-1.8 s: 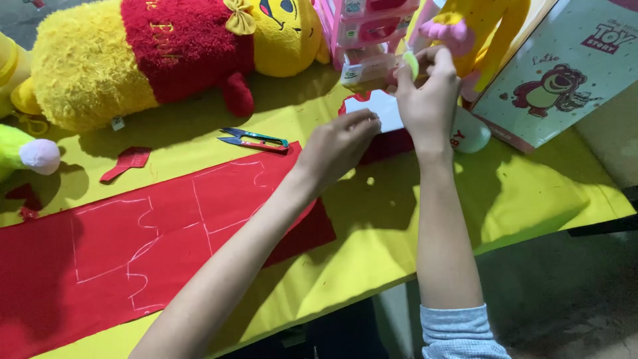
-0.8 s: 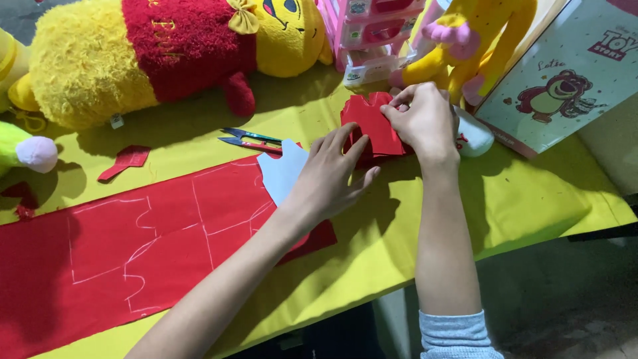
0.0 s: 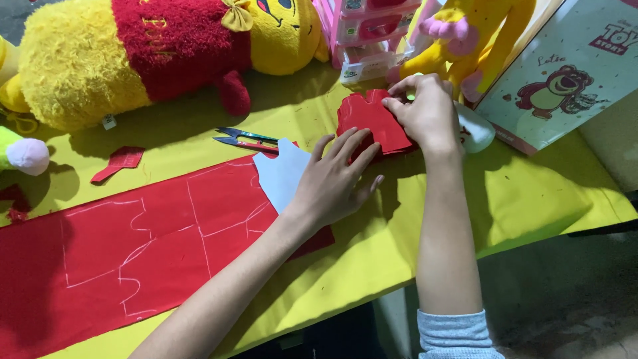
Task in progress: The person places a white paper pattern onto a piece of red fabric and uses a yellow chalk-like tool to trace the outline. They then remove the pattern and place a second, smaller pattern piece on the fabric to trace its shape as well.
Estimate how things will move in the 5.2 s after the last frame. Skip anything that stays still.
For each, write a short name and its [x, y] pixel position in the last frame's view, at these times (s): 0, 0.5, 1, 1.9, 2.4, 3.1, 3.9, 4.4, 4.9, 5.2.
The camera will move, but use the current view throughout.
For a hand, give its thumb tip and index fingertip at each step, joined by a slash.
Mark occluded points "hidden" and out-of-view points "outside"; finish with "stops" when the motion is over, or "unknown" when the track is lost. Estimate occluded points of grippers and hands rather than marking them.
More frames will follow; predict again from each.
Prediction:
white paper vest pattern: [279, 172] [279, 172] [276, 188] [287, 171] [286, 158] [232, 176] stops
yellow tailor's chalk: [411, 97] [398, 65] [282, 130] [313, 106] [314, 91] [187, 149] [216, 126] hidden hidden hidden
long red fabric with chalk outlines: [140, 249] [140, 249] [140, 249] [124, 257] [126, 257] [113, 261] [103, 256] [82, 268] [12, 288] outside
red and green thread snips: [248, 141] [248, 141] [248, 141] [263, 113] stops
left hand: [377, 179]/[377, 145] [340, 169]/[340, 130] [241, 250]/[227, 196] [200, 200]/[186, 169] [193, 185]/[185, 182] [162, 174]/[165, 179] [101, 184]/[103, 196] [94, 184]/[92, 177] [83, 327]/[52, 338] [127, 304]/[105, 284]
right hand: [393, 103]/[393, 94] [366, 78]/[372, 83] [261, 162]/[269, 134] [276, 139]/[287, 122] [289, 116]/[297, 100] [179, 185]/[176, 164] [204, 164]/[199, 153] [113, 196]/[136, 197] [91, 187]/[109, 190] [121, 165]/[138, 170]

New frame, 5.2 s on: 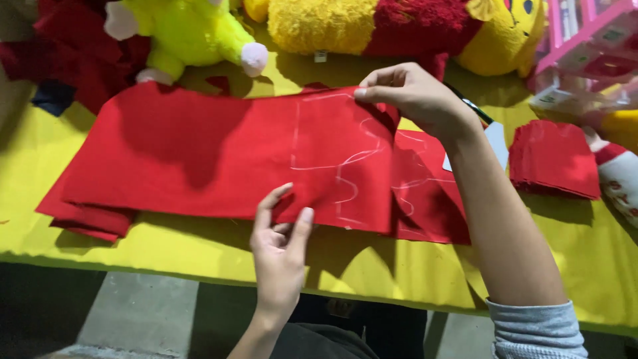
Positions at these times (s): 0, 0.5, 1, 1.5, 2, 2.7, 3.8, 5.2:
white paper vest pattern: [492, 148] [492, 148] [492, 148] [492, 148] [492, 148] [492, 148] [492, 148] [467, 135]
yellow tailor's chalk: hidden [487, 112] [484, 110] [422, 153] [382, 188] hidden hidden [492, 118]
long red fabric with chalk outlines: [259, 160] [303, 164] [282, 172] [282, 171] [284, 172] [303, 149] [322, 185] [315, 184]
left hand: [308, 211]/[292, 187] [396, 268]/[391, 237] [404, 161]/[396, 128] [364, 115]/[363, 105] [361, 90]/[348, 120] [321, 21]/outside [427, 130]/[436, 115] [367, 174]/[372, 128]
right hand: [354, 95]/[362, 105] [453, 145]/[466, 116] [451, 145]/[469, 101] [385, 203]/[396, 174] [379, 220]/[382, 213] [382, 161]/[356, 154] [435, 221]/[450, 242] [454, 144]/[473, 116]

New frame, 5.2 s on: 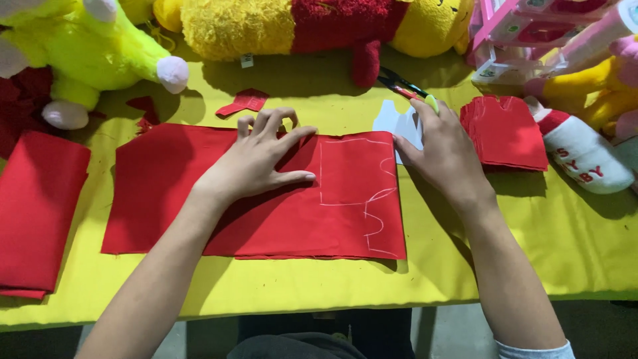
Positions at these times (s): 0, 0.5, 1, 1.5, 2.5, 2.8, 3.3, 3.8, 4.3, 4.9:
white paper vest pattern: [401, 128] [406, 125] [423, 110] [342, 176] [363, 177] stops
yellow tailor's chalk: [432, 103] [439, 97] [504, 79] [438, 98] [411, 110] [410, 112] [402, 116] [397, 133] [394, 144] [390, 150]
left hand: [313, 180]/[312, 131] [337, 228]/[339, 144] [339, 182]/[339, 132] [327, 172]/[329, 141] [349, 207]/[364, 168] [345, 194]/[363, 169] [344, 191]/[362, 169] [346, 191]/[366, 169] [344, 193]/[367, 174] [344, 196]/[365, 176]
right hand: [399, 135]/[413, 103] [393, 142]/[419, 91] [447, 96]/[459, 67] [407, 109]/[405, 113] [386, 127]/[379, 118] [387, 128]/[379, 120] [384, 135]/[375, 128] [396, 144]/[393, 132] [397, 148]/[389, 145] [395, 153]/[387, 149]

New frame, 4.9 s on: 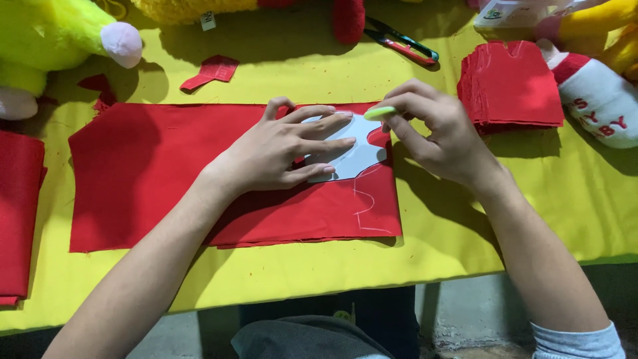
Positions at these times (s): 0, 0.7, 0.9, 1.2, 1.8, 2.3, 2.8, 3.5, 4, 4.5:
white paper vest pattern: [346, 148] [343, 147] [343, 147] [344, 147] [344, 146] [345, 146] [345, 146] [345, 144] [343, 144] [325, 138]
yellow tailor's chalk: [380, 113] [360, 165] [363, 151] [385, 114] [389, 104] [384, 108] [383, 109] [381, 121] [383, 115] hidden
left hand: [332, 170]/[354, 145] [331, 169]/[355, 144] [332, 167]/[356, 143] [330, 168]/[354, 142] [331, 167]/[357, 140] [333, 168]/[357, 142] [333, 168]/[357, 142] [335, 165]/[357, 140] [333, 171]/[356, 135] [311, 132]/[308, 104]
right hand: [385, 116]/[376, 112] [366, 173]/[355, 161] [374, 159]/[362, 144] [394, 115]/[390, 106] [389, 101]/[387, 95] [387, 104]/[380, 99] [386, 106]/[380, 101] [392, 120]/[377, 113] [394, 117]/[382, 107] [426, 113]/[404, 126]

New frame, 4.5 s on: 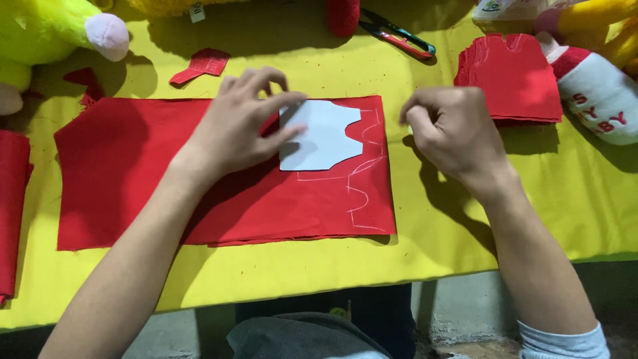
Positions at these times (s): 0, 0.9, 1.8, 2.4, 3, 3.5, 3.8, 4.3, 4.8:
white paper vest pattern: [319, 136] [303, 102] [293, 112] stops
yellow tailor's chalk: hidden hidden [326, 97] [310, 114] [308, 119] stops
long red fabric with chalk outlines: [225, 172] [321, 208] [327, 175] stops
left hand: [304, 129]/[301, 100] [304, 186]/[300, 193] [290, 153]/[297, 115] [272, 143]/[275, 93] [274, 144]/[271, 95] [273, 145]/[278, 92] [273, 145]/[280, 95] [274, 145]/[280, 97] [278, 144]/[287, 99]
right hand: [421, 110]/[399, 123] [345, 37]/[346, 36] [314, 107]/[305, 88] [301, 147]/[295, 108] stops

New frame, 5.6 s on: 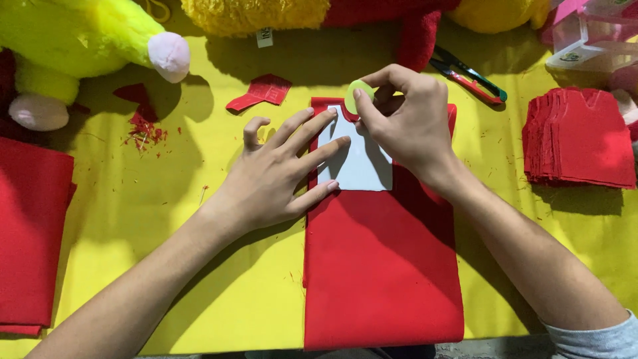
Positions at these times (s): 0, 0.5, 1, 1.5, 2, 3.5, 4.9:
yellow tailor's chalk: [358, 97] [351, 97] [351, 94] [352, 104] [361, 104] [344, 118] [360, 123]
left hand: [336, 184]/[345, 140] [336, 185]/[345, 140] [337, 185]/[346, 139] [337, 185]/[346, 140] [337, 185]/[344, 143] [336, 185]/[347, 138] [341, 183]/[356, 130]
right hand: [356, 90]/[360, 92] [349, 88]/[353, 92] [346, 89]/[354, 93] [346, 100]/[355, 102] [358, 99]/[356, 91] [353, 123]/[350, 120] [397, 123]/[367, 112]

